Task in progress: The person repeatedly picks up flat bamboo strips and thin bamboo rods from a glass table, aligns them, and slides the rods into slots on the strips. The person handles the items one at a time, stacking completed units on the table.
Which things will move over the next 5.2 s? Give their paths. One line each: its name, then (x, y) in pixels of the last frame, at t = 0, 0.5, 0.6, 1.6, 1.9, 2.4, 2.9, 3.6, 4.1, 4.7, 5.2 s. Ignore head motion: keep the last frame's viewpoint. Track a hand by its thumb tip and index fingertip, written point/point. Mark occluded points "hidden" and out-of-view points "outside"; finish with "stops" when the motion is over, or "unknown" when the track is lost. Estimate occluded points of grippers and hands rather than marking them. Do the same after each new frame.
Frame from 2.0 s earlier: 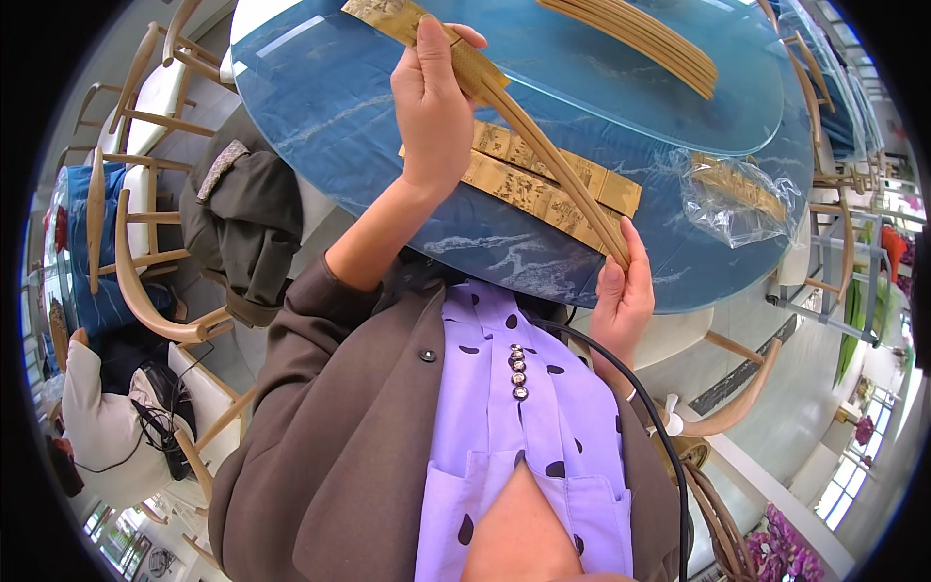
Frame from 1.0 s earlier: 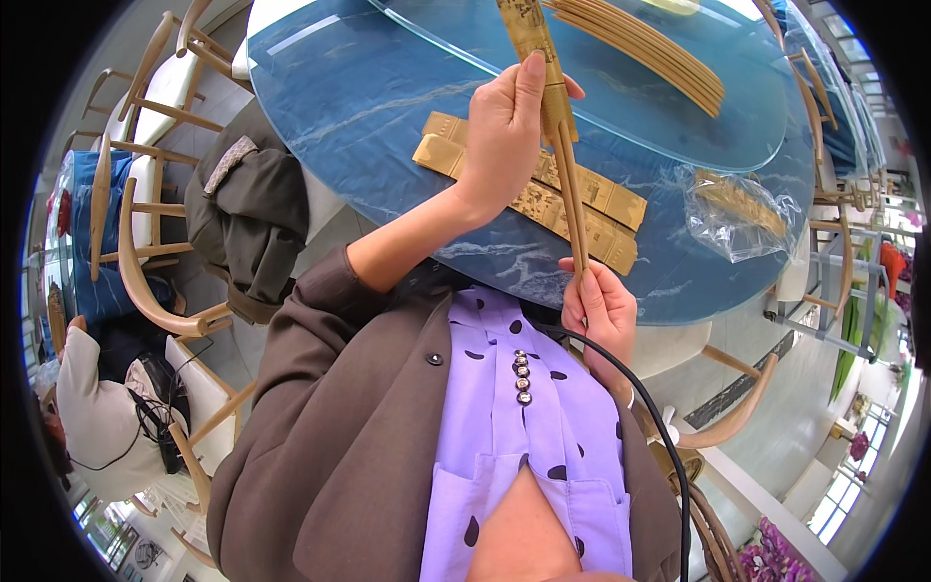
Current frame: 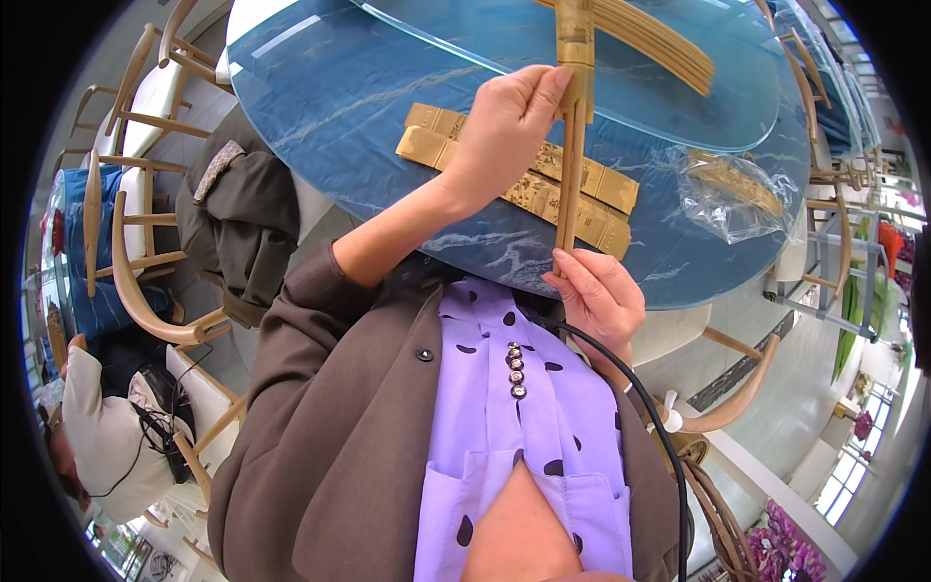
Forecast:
gold paper chopstick sleeve: (575, 20) (593, 38) (579, 40) (445, 71) (456, 47) (511, 65) (512, 72) (528, 87) (550, 88) (554, 84) (587, 111)
pair of wooden chopsticks: (573, 138) (587, 143) (580, 148) (579, 178) (579, 177) (577, 212) (583, 232) hidden hidden hidden hidden
left hand: (568, 69)/(574, 101) (583, 119)/(564, 138) (570, 106)/(562, 136) (516, 104)/(562, 128) (504, 89)/(527, 104) (530, 118)/(529, 145) (543, 113)/(556, 142) (541, 95)/(555, 132) (564, 101)/(563, 139) (564, 113)/(560, 149) (568, 153)/(561, 186)
right hand: (544, 275)/(557, 251) (551, 263)/(566, 246) (557, 262)/(572, 245) (648, 235)/(638, 215) (626, 233)/(617, 213) (599, 244)/(592, 221) (593, 241)/(588, 221) (555, 243)/(567, 231) (549, 240)/(560, 227) (547, 244)/(554, 231) (527, 249)/(547, 227)

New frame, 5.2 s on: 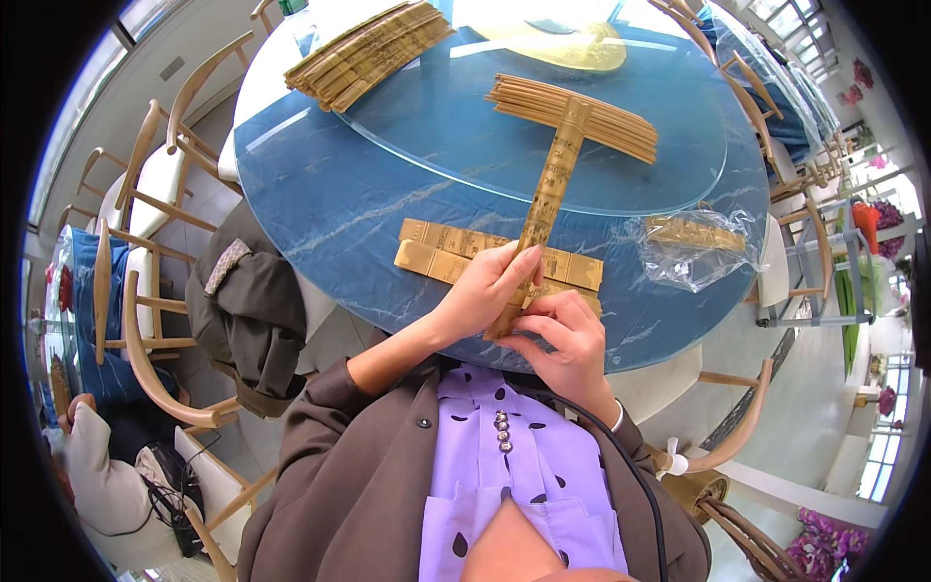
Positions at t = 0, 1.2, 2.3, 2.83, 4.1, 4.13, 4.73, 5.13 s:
gold paper chopstick sleeve: (545, 211) (568, 258) (343, 36) (353, 35) hidden hidden hidden hidden
pair of wooden chopsticks: hidden hidden hidden hidden hidden hidden (565, 149) (627, 135)
left hand: (534, 250)/(533, 278) (480, 327)/(503, 304) (290, 88)/(303, 84) (299, 67)/(290, 70) (468, 210)/(460, 194) (472, 221)/(466, 204) (483, 253)/(482, 246) (508, 272)/(503, 259)
right hand: (511, 336)/(524, 316) (654, 190)/(630, 197) (581, 173)/(557, 180) (569, 187)/(553, 196) (566, 132)/(569, 124) (566, 133)/(569, 125) (553, 151)/(563, 146) (621, 159)/(616, 159)

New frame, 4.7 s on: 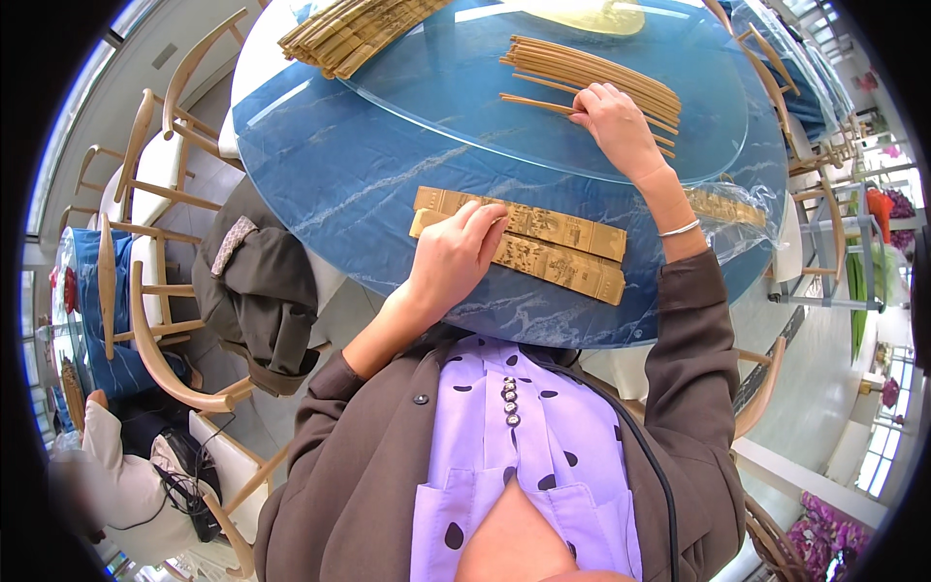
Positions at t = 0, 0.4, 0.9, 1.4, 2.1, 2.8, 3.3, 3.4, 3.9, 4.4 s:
gold paper chopstick sleeve: (527, 221) (527, 221) (527, 221) (519, 218) (523, 209) (546, 203) (542, 212) stops
pair of wooden chopsticks: (585, 113) (656, 103) (733, 249) (655, 236) (653, 237) (662, 237) (662, 238) (661, 237) (657, 235) (649, 236)
left hand: (502, 221)/(501, 214) (528, 241)/(523, 228) (588, 247)/(591, 221) (597, 225)/(594, 218) (595, 246)/(606, 215) (597, 254)/(623, 221) (601, 233)/(615, 223) (600, 227)/(609, 222) (599, 225)/(604, 222) (602, 234)/(610, 219)
right hand: (572, 115)/(583, 111) (650, 127)/(643, 126) (765, 261)/(703, 249) (628, 239)/(627, 233) (624, 237)/(617, 240) (629, 246)/(617, 242) (626, 250)/(617, 237) (623, 249)/(616, 235) (618, 251)/(612, 238) (610, 240)/(608, 232)

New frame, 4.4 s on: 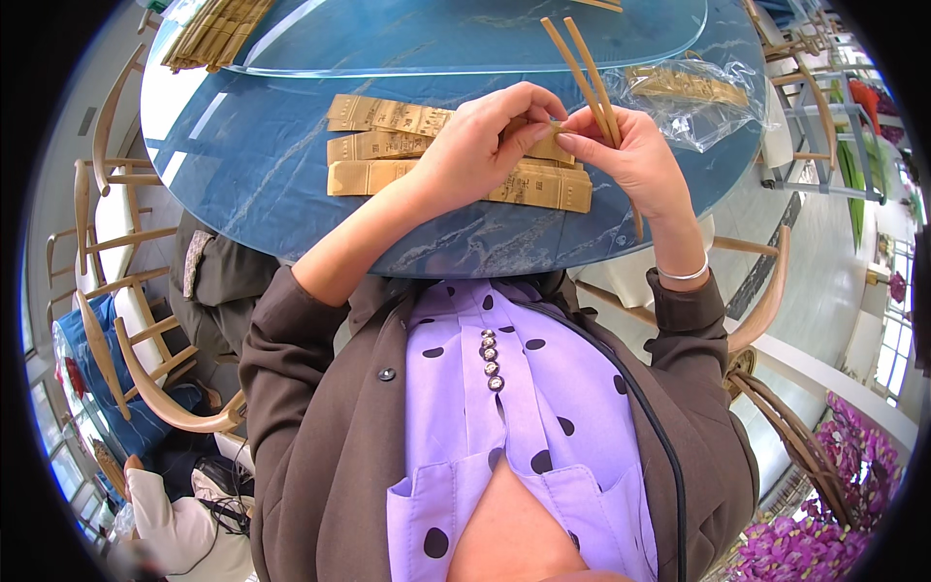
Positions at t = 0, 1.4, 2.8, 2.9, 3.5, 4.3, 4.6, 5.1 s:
gold paper chopstick sleeve: (439, 124) (441, 131) (439, 127) (437, 128) (443, 124) (398, 121) (355, 134) (331, 137)
pair of wooden chopsticks: (610, 127) (607, 134) (638, 142) (640, 146) (661, 170) (616, 169) (598, 184) (568, 191)
left hand: (549, 133)/(554, 115) (554, 171)/(550, 136) (547, 159)/(540, 123) (547, 157)/(540, 121) (547, 158)/(537, 125) (471, 175)/(506, 199) (473, 149)/(495, 189) (469, 153)/(480, 182)
right hand: (561, 139)/(559, 130) (559, 148)/(559, 139) (627, 138)/(626, 146) (633, 148)/(632, 149) (630, 175)/(641, 156) (580, 172)/(593, 158) (563, 189)/(576, 165) (537, 195)/(549, 166)

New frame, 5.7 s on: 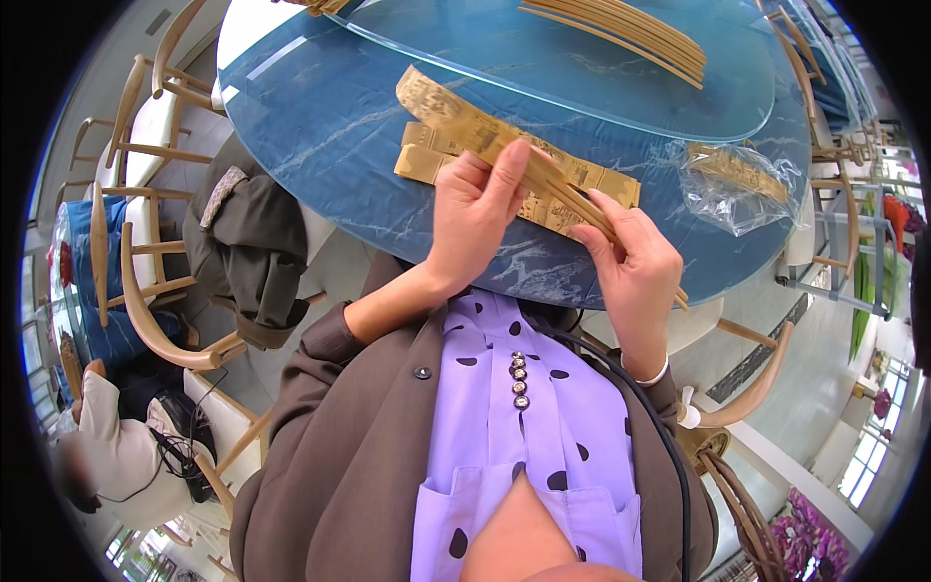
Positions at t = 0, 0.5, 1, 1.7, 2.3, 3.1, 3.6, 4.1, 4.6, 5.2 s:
gold paper chopstick sleeve: (473, 129) (407, 111) (391, 107) (384, 86) (403, 82) (432, 80) (427, 74) (446, 75) (504, 83) (527, 85)
pair of wooden chopsticks: (596, 218) (577, 187) (560, 180) (555, 157) (565, 183) (580, 188) (580, 209) (565, 210) hidden hidden
left hand: (514, 145)/(534, 169) (478, 123)/(518, 133) (459, 120)/(502, 127) (446, 108)/(490, 119) (451, 112)/(469, 139) (459, 107)/(499, 117) (480, 105)/(506, 121) (476, 94)/(505, 112) (525, 106)/(534, 131) (542, 119)/(540, 152)
right hand: (584, 229)/(598, 203) (694, 241)/(669, 245) (693, 230)/(662, 237) (684, 225)/(659, 235) (654, 225)/(629, 232) (629, 224)/(611, 208) (607, 236)/(598, 221) (583, 236)/(585, 215) (551, 227)/(575, 208) (532, 238)/(557, 225)

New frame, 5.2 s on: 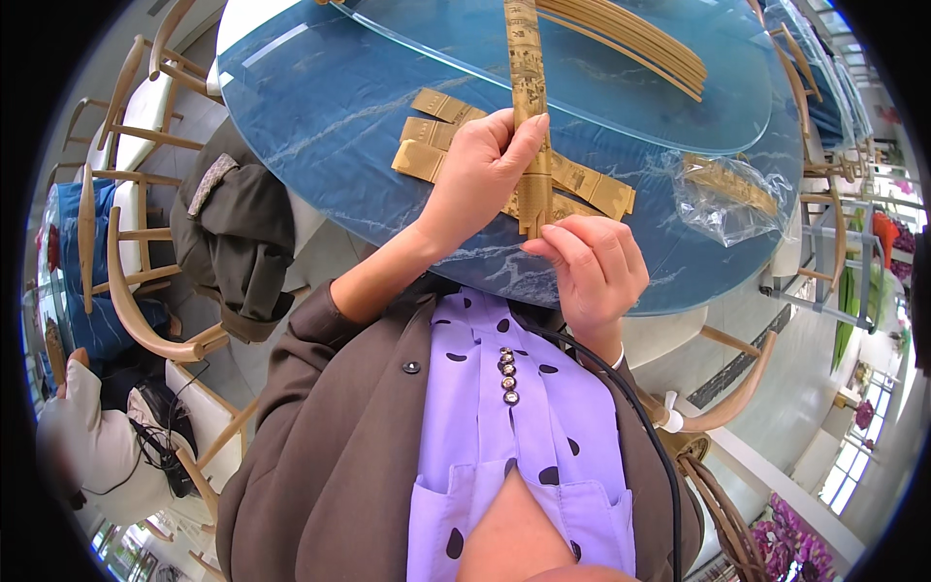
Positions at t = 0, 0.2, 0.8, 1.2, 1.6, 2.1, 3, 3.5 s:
gold paper chopstick sleeve: (528, 84) (531, 87) (533, 82) (535, 73) (537, 96) (533, 97) outside outside
left hand: (541, 119)/(536, 151) (541, 126)/(543, 151) (542, 116)/(551, 146) (535, 94)/(553, 127) (537, 112)/(538, 144) (534, 106)/(539, 140) outside outside
right hand: (525, 236)/(551, 225) (520, 235)/(548, 223) (524, 227)/(553, 210) (516, 249)/(529, 216) (513, 255)/(522, 229) (513, 256)/(523, 231) (538, 223)/(556, 195) (596, 206)/(605, 193)

